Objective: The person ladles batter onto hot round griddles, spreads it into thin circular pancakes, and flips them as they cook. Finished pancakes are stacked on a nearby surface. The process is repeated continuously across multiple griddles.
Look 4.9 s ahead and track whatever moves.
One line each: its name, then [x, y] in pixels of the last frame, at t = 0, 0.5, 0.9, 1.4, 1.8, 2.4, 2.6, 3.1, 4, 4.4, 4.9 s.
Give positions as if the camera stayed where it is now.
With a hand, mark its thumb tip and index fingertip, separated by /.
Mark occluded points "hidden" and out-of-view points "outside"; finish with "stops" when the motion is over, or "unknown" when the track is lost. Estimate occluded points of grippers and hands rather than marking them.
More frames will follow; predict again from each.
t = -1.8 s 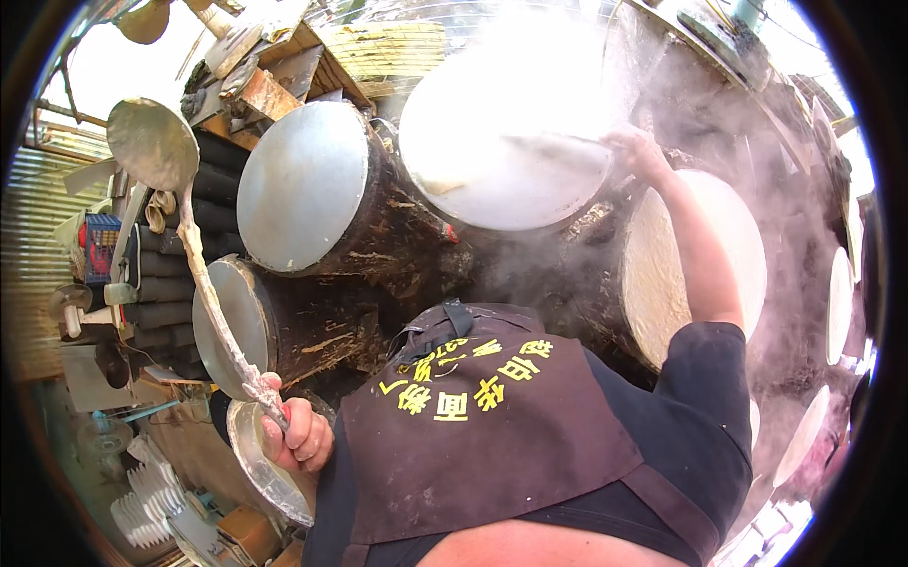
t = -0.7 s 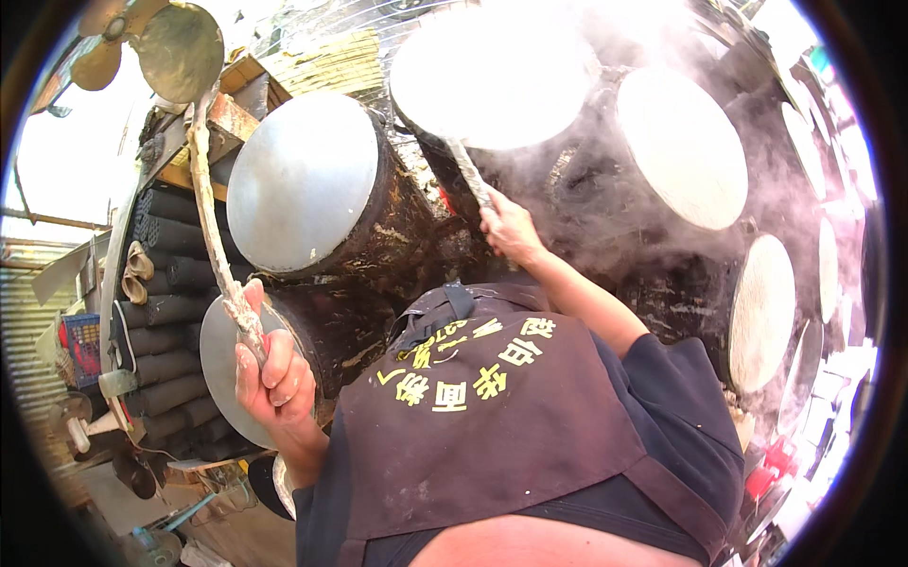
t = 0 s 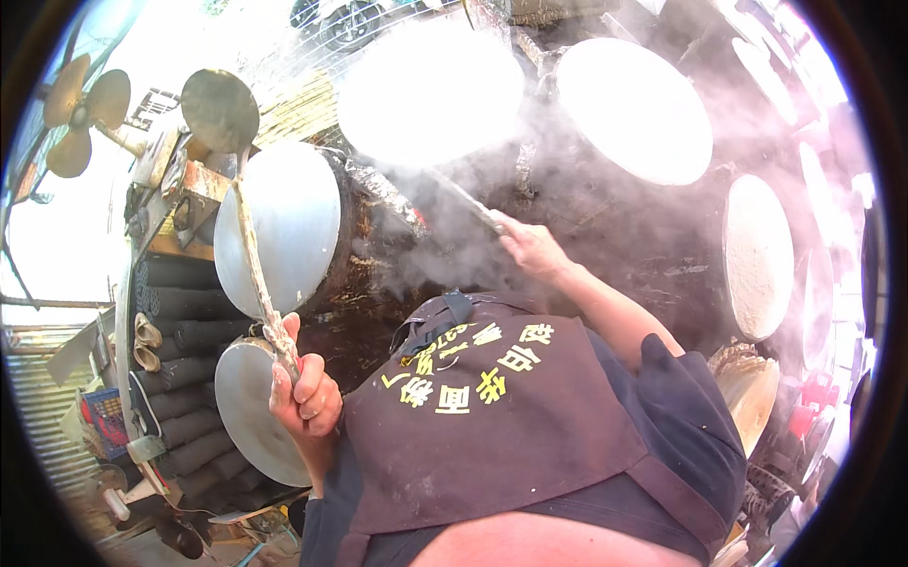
long-handled metal ladle: [244, 220] [234, 209] [238, 184] [252, 153] [270, 167] [320, 170] [319, 184] [309, 197] [329, 205] [357, 164] [397, 198]
long flat wooden batter spreader: [454, 190] [514, 145] [521, 130] [516, 89] [535, 127] [482, 124] [506, 121] [454, 137] [484, 149] [462, 182] [429, 211]
left hand: [271, 365]/[287, 314] [263, 375]/[282, 319] [261, 370]/[285, 315] [259, 364]/[287, 306] [267, 373]/[295, 324] [292, 364]/[331, 318] [301, 369]/[337, 324] [294, 375]/[328, 332] [310, 327]/[337, 299] [358, 207]/[365, 206] [425, 215]/[435, 220]
right hand: [506, 235]/[496, 209] [542, 198]/[538, 174] [552, 179]/[548, 159] [535, 123]/[531, 106] [555, 183]/[555, 152] [511, 155]/[501, 134] [517, 163]/[511, 139] [491, 178]/[481, 151] [543, 184]/[520, 161] [497, 237]/[494, 205] [463, 271]/[461, 235]

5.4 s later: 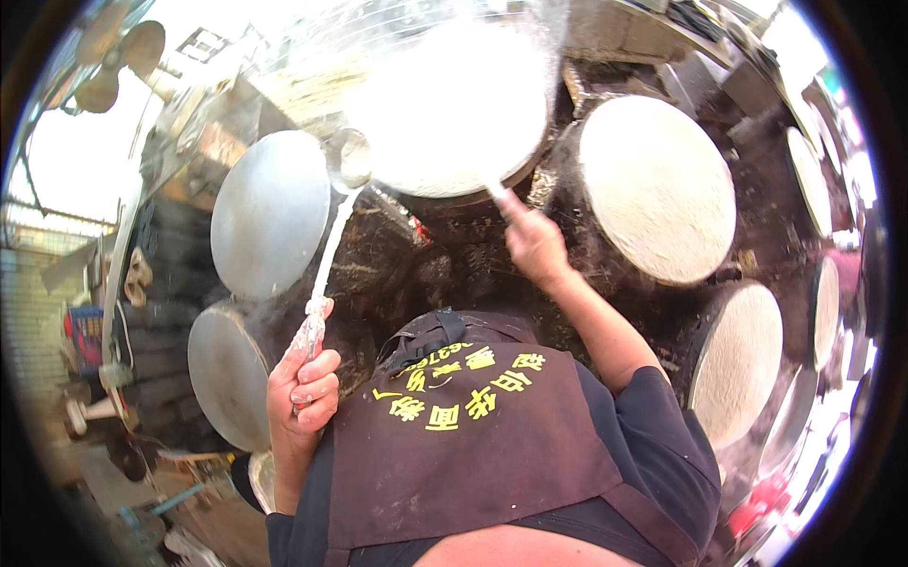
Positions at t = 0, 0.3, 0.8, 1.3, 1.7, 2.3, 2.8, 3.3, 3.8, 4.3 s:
long-handled metal ladle: [336, 234] [331, 266] [242, 374] [227, 499] [261, 522] [326, 488] [353, 480] [352, 468] [319, 501] [284, 544]
long flat wooden batter spreader: [485, 173] [458, 191] [329, 271] [269, 273] [332, 91] [270, 338] [286, 413] [322, 430] [330, 455] [312, 494]
left hand: [299, 340]/[327, 305] [313, 363]/[333, 331] [274, 464]/[276, 428] [269, 537]/[261, 515] [311, 552]/[315, 538] [368, 502]/[353, 502] [398, 499]/[383, 496] [383, 486]/[370, 480] [362, 528]/[351, 512] [336, 562]/[321, 554]
right hand: [514, 234]/[503, 197] [505, 241]/[492, 210] [419, 317]/[397, 291] [334, 289]/[317, 268] [351, 119]/[349, 113] [347, 347]/[322, 331] [349, 413]/[324, 406] [381, 427]/[356, 420] [374, 424]/[347, 429] [338, 460]/[319, 464]

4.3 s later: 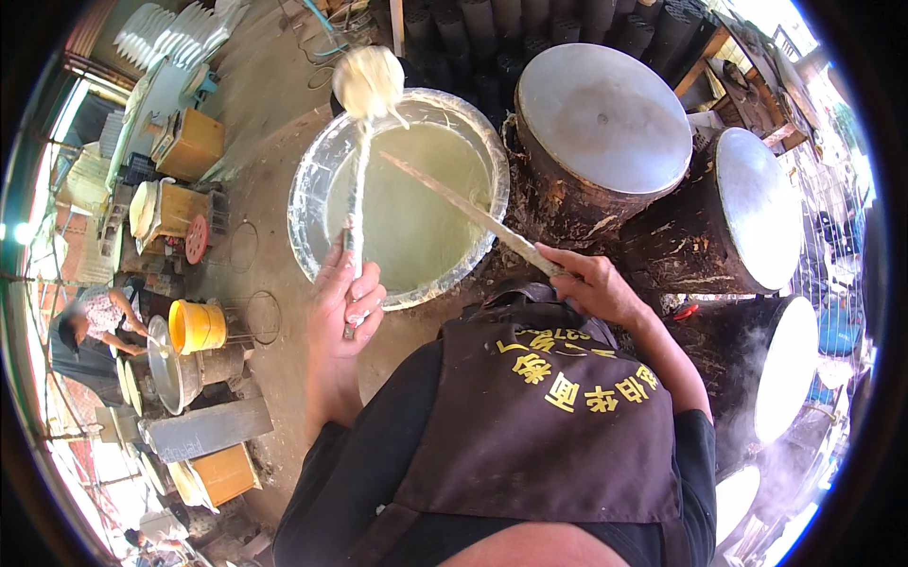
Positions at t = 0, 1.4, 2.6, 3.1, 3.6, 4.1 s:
long-handled metal ladle: [363, 156] [790, 230] outside outside outside outside
long flat wooden batter spreader: [474, 213] [773, 300] [772, 230] [779, 252] [784, 231] [766, 189]
left hand: [347, 259]/[352, 224] [748, 235]/[762, 220] [467, 36]/[493, 28] [418, 30]/[442, 12] [418, 60]/[445, 33] [449, 83]/[470, 47]
right hand: [561, 275]/[544, 239] [736, 357]/[756, 337] [746, 266]/[761, 257] [761, 264]/[772, 256] [765, 258]/[775, 243] [761, 245]/[764, 222]

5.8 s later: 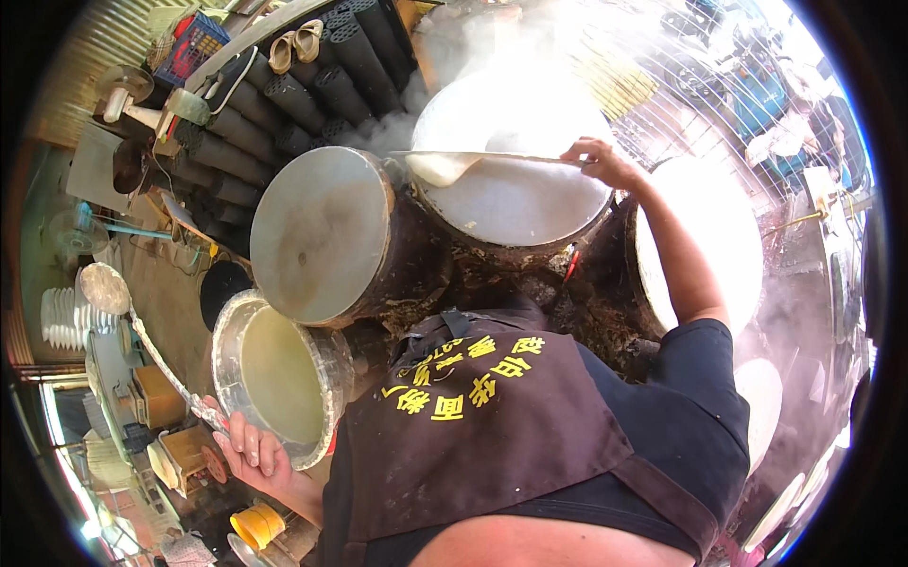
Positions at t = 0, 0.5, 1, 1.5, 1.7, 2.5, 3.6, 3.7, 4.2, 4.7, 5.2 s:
long-handled metal ladle: [145, 340] [147, 335] [150, 330] [156, 314] [148, 284] [179, 253] [263, 221] [282, 204] [323, 220] [368, 209] [350, 236]
long flat wooden batter spreader: [490, 155] [502, 137] [506, 160] [505, 175] [445, 198] [528, 236] [588, 159] [597, 124] [600, 178] [573, 181] [594, 146]
left hand: [215, 434]/[208, 396] [213, 432]/[208, 393] [211, 434]/[208, 392] [203, 411]/[204, 368] [188, 394]/[194, 349] [204, 384]/[221, 335] [251, 401]/[280, 340] [259, 399]/[291, 337] [274, 403]/[314, 350] [293, 397]/[338, 346] [290, 416]/[332, 364]
right hand: [575, 164]/[557, 155] [590, 153]/[574, 147] [597, 165]/[586, 160] [532, 274]/[533, 239] [469, 271]/[475, 241] [551, 318]/[553, 292] [604, 201]/[604, 182] [609, 176]/[611, 157] [592, 233]/[598, 209] [568, 219]/[565, 212] [578, 224]/[576, 199]

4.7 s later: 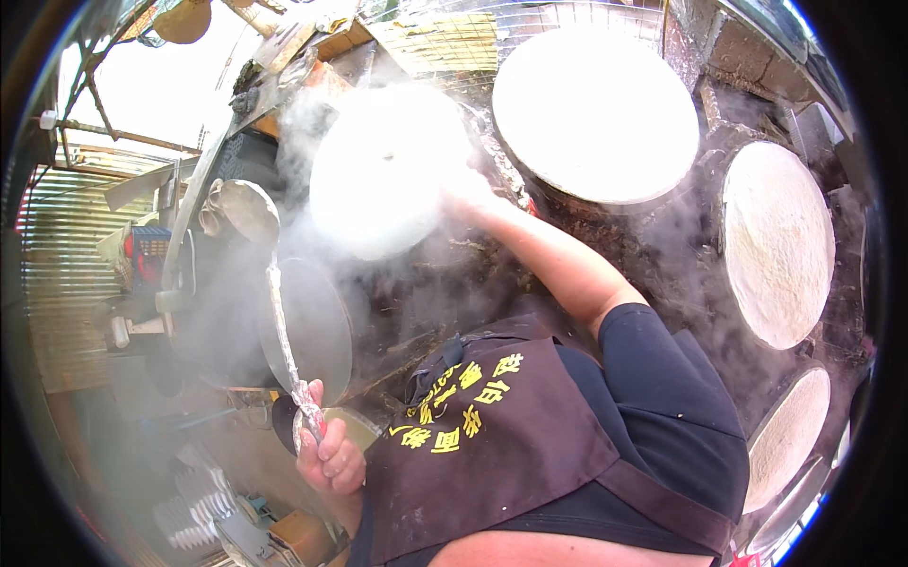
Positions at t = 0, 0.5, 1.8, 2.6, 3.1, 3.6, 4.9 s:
long-handled metal ladle: [275, 295] [274, 315] [347, 219] [262, 330] [350, 451] [388, 426] [322, 496]
long flat wooden batter spreader: [430, 163] [418, 128] [472, 201] [407, 257] [349, 288] [357, 369] [344, 445]
left hand: [297, 428]/[314, 384] [302, 442]/[316, 398] [373, 260]/[370, 251] [289, 409]/[298, 371] [385, 468]/[382, 464] [423, 464]/[406, 455] [358, 518]/[347, 508]
right hand: [448, 192]/[447, 187] [455, 189]/[444, 173] [506, 257]/[500, 224] [491, 285]/[464, 266] [430, 320]/[403, 301] [426, 394]/[400, 378] [388, 422]/[368, 418]

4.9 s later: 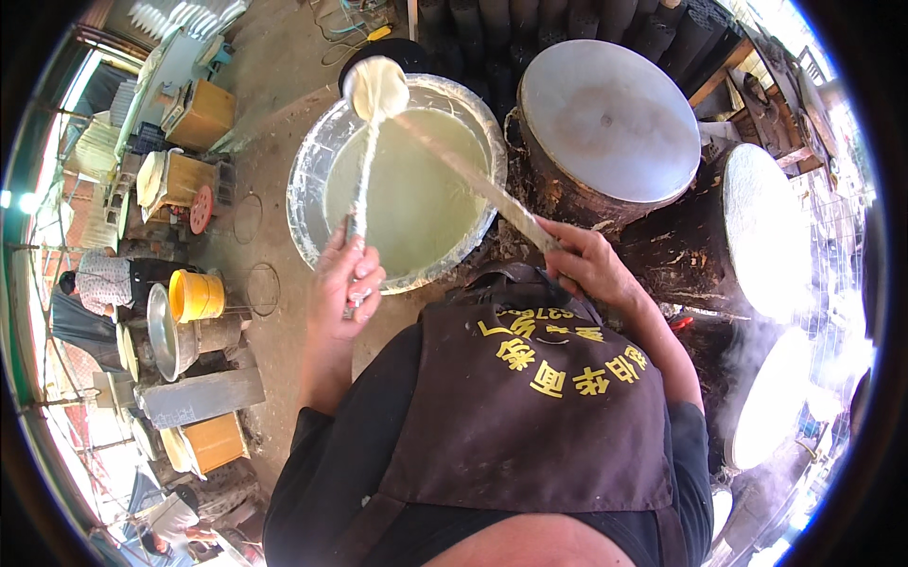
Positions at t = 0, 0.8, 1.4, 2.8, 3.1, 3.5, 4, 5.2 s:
long-handled metal ladle: [367, 159] [661, 140] [626, 17] [325, 100] [323, 101] [352, 102] [361, 115] [374, 116]
long flat wooden batter spreader: [475, 179] [698, 199] [684, 176] [647, 97] [611, 85] [607, 89] [598, 97] [611, 121]
left hand: [353, 239]/[358, 210] [632, 164]/[636, 159] [582, 72]/[591, 43] [300, 187]/[321, 164] [304, 203]/[323, 178] [328, 219]/[347, 190] [348, 235]/[364, 205] [371, 247]/[384, 215]
right hand: [554, 259]/[539, 219] [685, 282]/[703, 248] [662, 265]/[678, 235] [646, 158]/[645, 133] [628, 154]/[624, 127] [633, 155]/[629, 128] [645, 159]/[636, 130] [682, 155]/[670, 141]

